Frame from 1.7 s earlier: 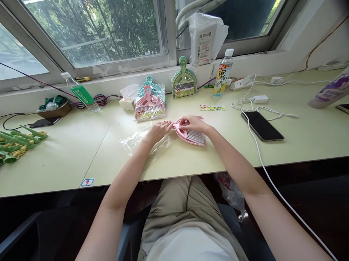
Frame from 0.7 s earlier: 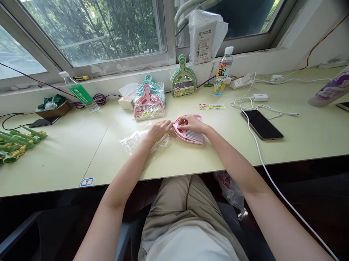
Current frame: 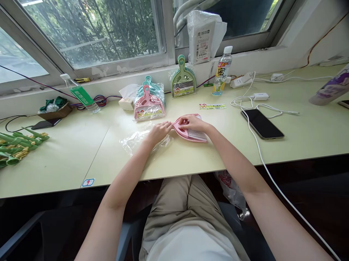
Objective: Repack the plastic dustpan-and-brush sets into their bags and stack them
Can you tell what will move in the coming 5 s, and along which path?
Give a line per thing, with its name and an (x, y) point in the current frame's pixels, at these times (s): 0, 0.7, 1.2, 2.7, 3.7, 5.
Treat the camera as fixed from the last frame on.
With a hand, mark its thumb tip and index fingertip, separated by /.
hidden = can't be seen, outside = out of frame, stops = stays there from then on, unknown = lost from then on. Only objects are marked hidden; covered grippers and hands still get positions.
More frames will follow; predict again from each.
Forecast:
pink dustpan and brush set: (190, 130) (190, 129) (190, 129) (169, 113) (169, 113) (167, 111)
colorful paper label: (212, 107) (212, 107) (212, 107) (205, 111) (189, 103) (174, 115)
left hand: (169, 128)/(173, 128) (169, 128)/(174, 127) (168, 129)/(172, 128) (157, 119)/(158, 115) (166, 121)/(163, 113) (165, 124)/(160, 111)
right hand: (179, 127)/(179, 126) (180, 127)/(179, 125) (180, 128)/(180, 126) (201, 111)/(202, 112) (188, 103)/(186, 100) (168, 120)/(171, 105)

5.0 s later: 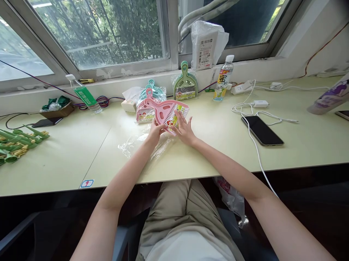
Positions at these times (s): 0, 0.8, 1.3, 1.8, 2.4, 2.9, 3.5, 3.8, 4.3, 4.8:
pink dustpan and brush set: (169, 115) (171, 115) (171, 115) (171, 115) (171, 115) (172, 115) (173, 114) (177, 109) stops
colorful paper label: (177, 119) (179, 119) (178, 120) (179, 120) (179, 120) (179, 120) (180, 119) (184, 115) stops
clear plastic bag: (143, 146) (143, 146) (143, 146) (143, 146) (143, 146) (143, 146) (143, 146) (143, 146) (147, 145) (149, 140)
left hand: (167, 127)/(163, 114) (169, 124)/(163, 113) (169, 124)/(164, 113) (168, 125)/(164, 113) (169, 125)/(164, 113) (169, 126)/(164, 112) (169, 120)/(167, 114) (162, 126)/(154, 130) (158, 145)/(158, 142) (163, 137)/(160, 136)
right hand: (170, 124)/(174, 108) (177, 120)/(180, 117) (180, 118)/(180, 117) (179, 120)/(180, 117) (178, 119)/(181, 117) (180, 117)/(180, 117) (178, 118)/(180, 118) (184, 115)/(185, 114) (185, 116)/(186, 115) (186, 116)/(187, 114)

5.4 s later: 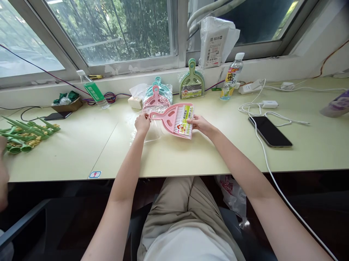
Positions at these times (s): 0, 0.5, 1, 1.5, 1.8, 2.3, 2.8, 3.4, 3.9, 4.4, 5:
pink dustpan and brush set: (176, 120) (175, 121) (173, 122) (175, 116) (178, 112) (181, 111) (181, 110) (181, 109) (183, 108) stops
colorful paper label: (187, 121) (185, 122) (181, 124) (183, 119) (185, 117) (188, 115) (187, 115) (188, 116) (189, 115) stops
clear plastic bag: (145, 127) (144, 121) (148, 115) (153, 102) (161, 98) (169, 102) (174, 102) (176, 104) (181, 106) (185, 106) (184, 106)
left hand: (150, 116)/(151, 118) (151, 111)/(151, 118) (161, 113)/(160, 119) (151, 107)/(140, 101) (150, 106)/(145, 102) (170, 113)/(170, 110) (173, 114)/(174, 112) (179, 119)/(178, 114) (181, 119)/(178, 114) (184, 120)/(184, 116) (181, 120)/(180, 115)
right hand: (185, 121)/(184, 118) (184, 123)/(183, 120) (178, 123)/(180, 121) (180, 118)/(182, 117) (183, 115)/(185, 115) (186, 115)/(189, 115) (184, 115)/(187, 115) (185, 115)/(188, 115) (187, 114)/(190, 113) stops

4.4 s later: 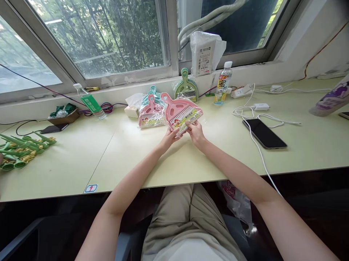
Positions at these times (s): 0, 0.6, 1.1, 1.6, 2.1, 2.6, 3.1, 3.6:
pink dustpan and brush set: (181, 113) (179, 114) (175, 118) (163, 116) (173, 119) (175, 117) (177, 118) (170, 116)
colorful paper label: (187, 120) (186, 121) (181, 125) (169, 118) (177, 123) (179, 123) (180, 125) (171, 127)
clear plastic bag: (180, 113) (179, 114) (175, 118) (163, 116) (173, 119) (175, 117) (177, 118) (170, 117)
left hand: (180, 127)/(180, 123) (177, 127)/(176, 122) (173, 131)/(172, 124) (159, 126)/(159, 120) (168, 130)/(169, 126) (171, 131)/(170, 125) (170, 123)/(171, 122) (158, 125)/(157, 125)
right hand: (186, 121)/(188, 119) (184, 122)/(187, 120) (182, 123)/(181, 124) (189, 122)/(186, 112) (191, 115)/(190, 116) (191, 115)/(189, 110) (192, 119)/(191, 115) (183, 127)/(185, 123)

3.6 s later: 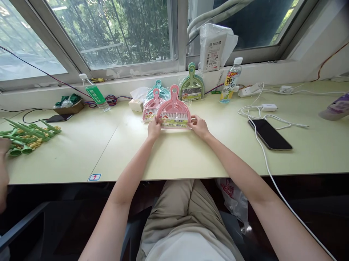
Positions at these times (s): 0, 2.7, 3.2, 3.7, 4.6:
pink dustpan and brush set: (174, 112) (154, 110) (155, 110) (155, 110) (154, 107)
colorful paper label: (174, 123) (155, 121) (159, 120) (158, 121) (156, 119)
clear plastic bag: (174, 112) (154, 111) (155, 110) (155, 111) (154, 107)
left hand: (162, 120)/(161, 120) (166, 127)/(166, 125) (157, 120)/(157, 122) (162, 125)/(159, 122) (155, 124)/(154, 122)

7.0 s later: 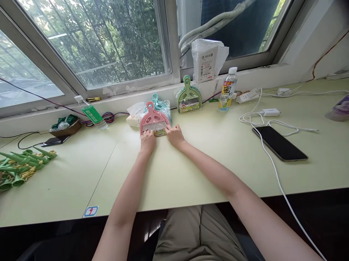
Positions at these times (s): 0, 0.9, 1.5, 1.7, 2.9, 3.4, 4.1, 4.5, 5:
pink dustpan and brush set: (154, 121) (154, 113) (155, 114) (156, 115) (156, 120) (153, 114) (153, 113) (155, 116) (156, 119)
colorful paper label: (158, 133) (158, 123) (159, 125) (160, 125) (160, 131) (157, 123) (158, 123) (159, 126) (160, 130)
clear plastic bag: (154, 122) (154, 113) (155, 115) (156, 116) (156, 121) (153, 115) (153, 114) (155, 116) (156, 120)
bagged light green dustpan set: (189, 98) (189, 98) (189, 98) (189, 98) (186, 101) (188, 107) (189, 109) stops
left hand: (153, 135)/(155, 134) (158, 128)/(156, 127) (157, 129)/(158, 129) (157, 129)/(158, 129) (167, 135)/(163, 131) (158, 125)/(159, 124) (157, 125)/(160, 123) (158, 128)/(160, 130) (160, 134)/(160, 135)
right hand: (169, 132)/(166, 131) (169, 123)/(166, 124) (168, 122)/(170, 116) (171, 118)/(176, 115) (196, 106)/(199, 105) (197, 114)/(198, 113) (200, 113)/(200, 113) (199, 113)/(200, 113) (203, 115)/(203, 114)

